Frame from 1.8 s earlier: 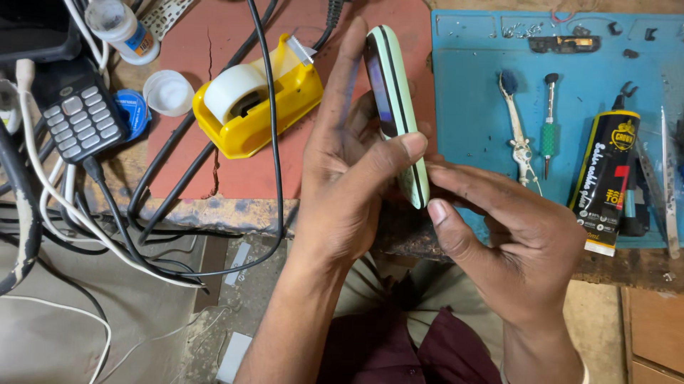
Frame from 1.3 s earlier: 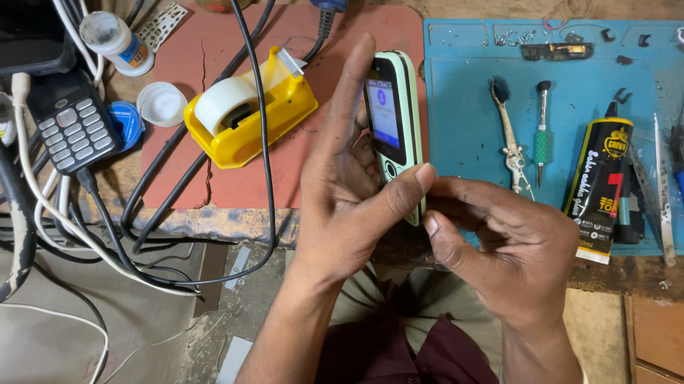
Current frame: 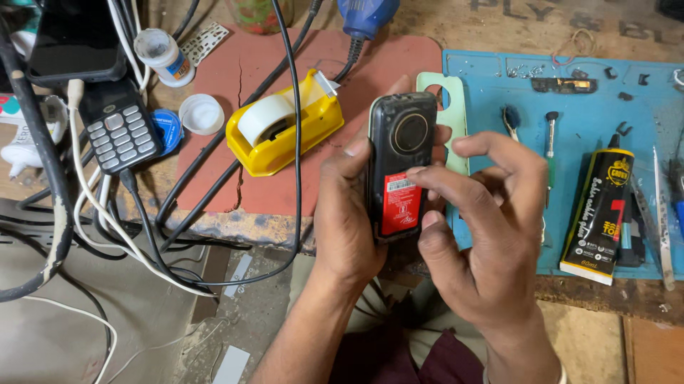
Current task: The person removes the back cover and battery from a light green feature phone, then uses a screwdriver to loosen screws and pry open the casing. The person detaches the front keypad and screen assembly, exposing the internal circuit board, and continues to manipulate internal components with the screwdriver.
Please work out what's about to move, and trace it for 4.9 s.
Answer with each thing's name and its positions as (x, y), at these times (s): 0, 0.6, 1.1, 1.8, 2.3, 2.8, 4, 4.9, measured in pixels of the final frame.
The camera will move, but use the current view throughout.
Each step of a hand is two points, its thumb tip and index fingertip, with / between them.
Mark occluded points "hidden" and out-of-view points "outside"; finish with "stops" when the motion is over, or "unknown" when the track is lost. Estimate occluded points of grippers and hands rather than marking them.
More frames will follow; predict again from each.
light green feature phone: (403, 165) (363, 159) (350, 165) (361, 172) (364, 172) (385, 202) stops
red phone battery: (401, 203) (508, 183) (450, 112) stops
teal precision screwdriver with white collar: hidden hidden outside hidden hidden hidden (514, 128) (507, 142)
left hand: (356, 143)/(399, 86) (312, 139)/(355, 91) (295, 148)/(341, 102) (305, 146)/(356, 104) (309, 144)/(364, 102) (380, 241)/(349, 165) (387, 240)/(396, 199) (386, 244)/(389, 203)
right hand: (435, 203)/(428, 172) (493, 190)/(527, 172) (487, 166)/(492, 120) unknown

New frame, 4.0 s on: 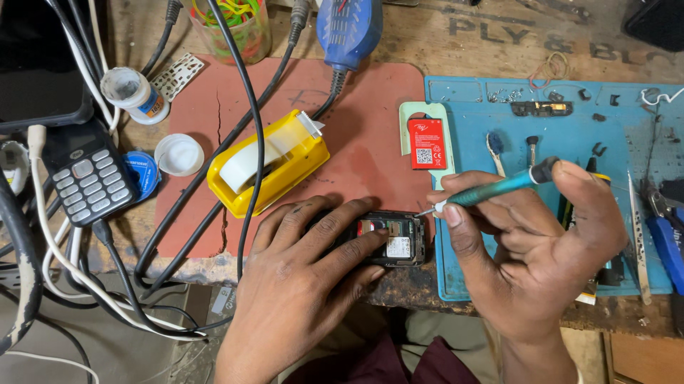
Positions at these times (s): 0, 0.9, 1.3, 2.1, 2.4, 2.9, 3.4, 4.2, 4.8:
light green phone back cover: (434, 149) (434, 149) (434, 149) (434, 149) (434, 149) (434, 149) (434, 149) (434, 149) (423, 158)
teal precision screwdriver with white collar: (492, 189) (486, 198) (477, 203) (468, 189) (476, 194) (469, 197) (528, 169) (538, 148) (528, 145)
right hand: (457, 212)/(551, 165) (454, 229)/(535, 192) (444, 211)/(529, 176) (448, 196)/(530, 151) (451, 196)/(533, 151) (444, 200)/(531, 157) (488, 177)/(597, 160) (511, 155)/(530, 131) (499, 155)/(512, 125)

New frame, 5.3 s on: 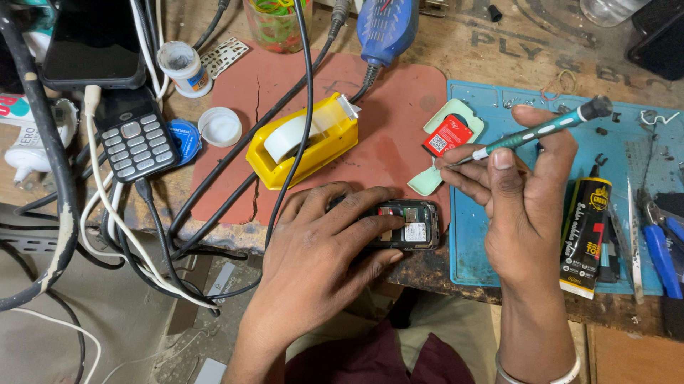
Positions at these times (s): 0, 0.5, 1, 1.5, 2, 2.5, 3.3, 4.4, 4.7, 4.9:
teal precision screwdriver with white collar: (531, 134) (552, 171) (474, 178) (441, 173) (447, 170) (442, 173) (454, 171) (473, 165) (538, 132) (516, 129)
left hand: (396, 258)/(395, 222) (383, 263)/(366, 174) (371, 263)/(360, 163) (375, 263)/(366, 164) (374, 261)/(370, 175) (375, 261)/(372, 179) (375, 261)/(374, 185) (375, 261)/(379, 192) stops
right hand: (505, 148)/(519, 113) (514, 184)/(584, 149) (444, 202)/(542, 153) (419, 195)/(483, 148) (429, 192)/(501, 141) (423, 194)/(494, 141) (434, 189)/(507, 141) (452, 185)/(546, 140) (503, 149)/(550, 119) (498, 140)/(519, 115)

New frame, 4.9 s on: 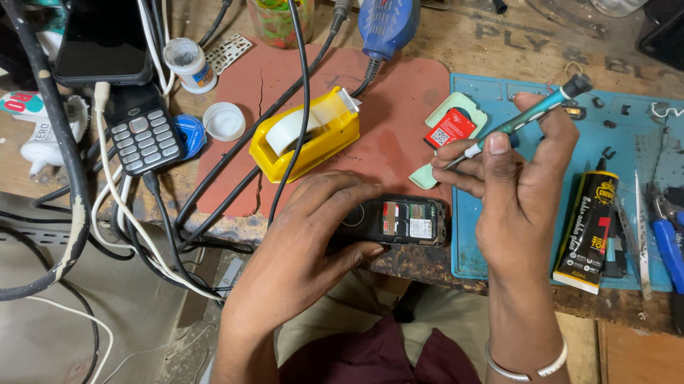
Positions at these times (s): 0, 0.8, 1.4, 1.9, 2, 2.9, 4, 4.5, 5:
light green feature phone: (391, 219) (389, 205) (390, 205) (391, 204) (390, 204) (394, 201) stops
teal precision screwdriver with white collar: (518, 122) (473, 196) (462, 212) (466, 221) (463, 227) (454, 203) (487, 198) (474, 199) (473, 203)
left hand: (379, 255)/(379, 189) (384, 240)/(365, 161) (383, 240)/(366, 163) (382, 239)/(371, 166) (382, 239)/(375, 170) (423, 233)/(394, 201) (429, 239)/(387, 193) (424, 233)/(390, 202) (422, 230)/(391, 204)
right hand: (500, 133)/(522, 108) (448, 215)/(552, 171) (447, 233)/(510, 184) (450, 238)/(528, 209) (444, 241)/(532, 216) (436, 231)/(505, 179) (461, 219)/(561, 177) (451, 220)/(548, 173) (448, 224)/(532, 171)

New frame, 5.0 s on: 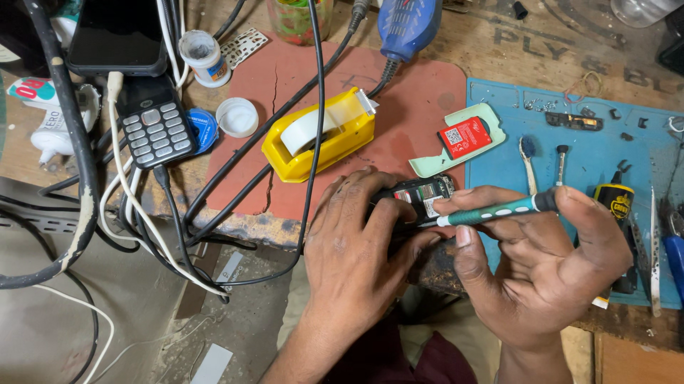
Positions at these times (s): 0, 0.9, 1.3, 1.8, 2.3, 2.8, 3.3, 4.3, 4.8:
light green feature phone: (404, 205) (405, 203) (408, 206) (405, 205) (398, 204) (398, 203) (400, 204) (406, 203) (379, 209)
light green phone back cover: (461, 143) (461, 143) (461, 143) (461, 143) (461, 143) (461, 143) (472, 144) (514, 157) (514, 157)
red phone battery: (465, 138) (465, 138) (465, 138) (465, 138) (465, 138) (465, 138) (482, 135) (520, 147) (520, 147)
teal precision screwdriver with white collar: (489, 213) (498, 212) (571, 197) (503, 220) (583, 181) (504, 155) (499, 153) (464, 172) (533, 182)
left hand: (433, 238)/(402, 210) (422, 231)/(407, 217) (419, 234)/(408, 213) (418, 242)/(414, 216) (416, 256)/(399, 245) (405, 251)/(402, 230) (402, 254)/(411, 229) (414, 225)/(416, 205) (477, 189)/(476, 183)
right hand: (461, 233)/(555, 185) (474, 229)/(571, 199) (529, 222)/(651, 212) (480, 235)/(583, 218) (553, 195)/(673, 151) (476, 172)/(522, 86) (480, 160)/(514, 86) (467, 179)/(485, 100) (514, 187)/(575, 111)

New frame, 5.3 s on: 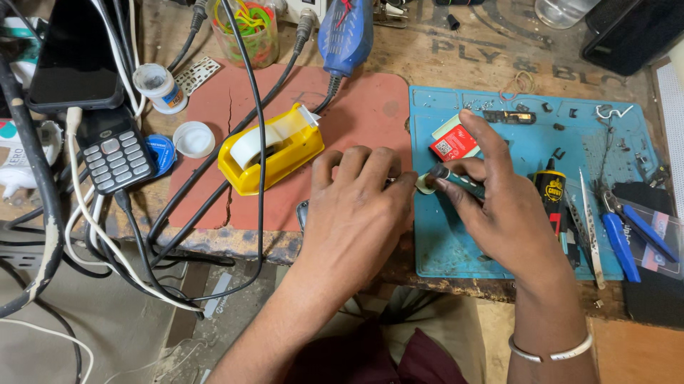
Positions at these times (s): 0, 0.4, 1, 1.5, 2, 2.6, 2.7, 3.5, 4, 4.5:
light green feature phone: (303, 213) (356, 210) (358, 213) (353, 212) (353, 212) (337, 226) (340, 227) (334, 219) (344, 236) (363, 222)
teal precision screwdriver with white collar: (462, 182) (497, 175) (542, 228) (504, 228) (446, 259) (490, 250) (458, 251) (456, 276) (464, 259) (473, 244)
left hand: (402, 206)/(406, 184) (357, 243)/(321, 171) (337, 254)/(311, 197) (335, 254)/(305, 198) (334, 257)/(303, 202) (286, 179)/(350, 159) (294, 178)/(361, 162) (205, 188)/(350, 151) (215, 208)/(372, 181) (360, 252)/(378, 177)
right hand: (444, 189)/(474, 117) (466, 175)/(484, 140) (505, 222)/(503, 204) (487, 217)/(491, 211) (436, 261)/(445, 242) (486, 253)/(500, 242) (461, 253)/(477, 238) (450, 276)/(463, 258) (458, 261)/(475, 243) (460, 247)/(481, 224)

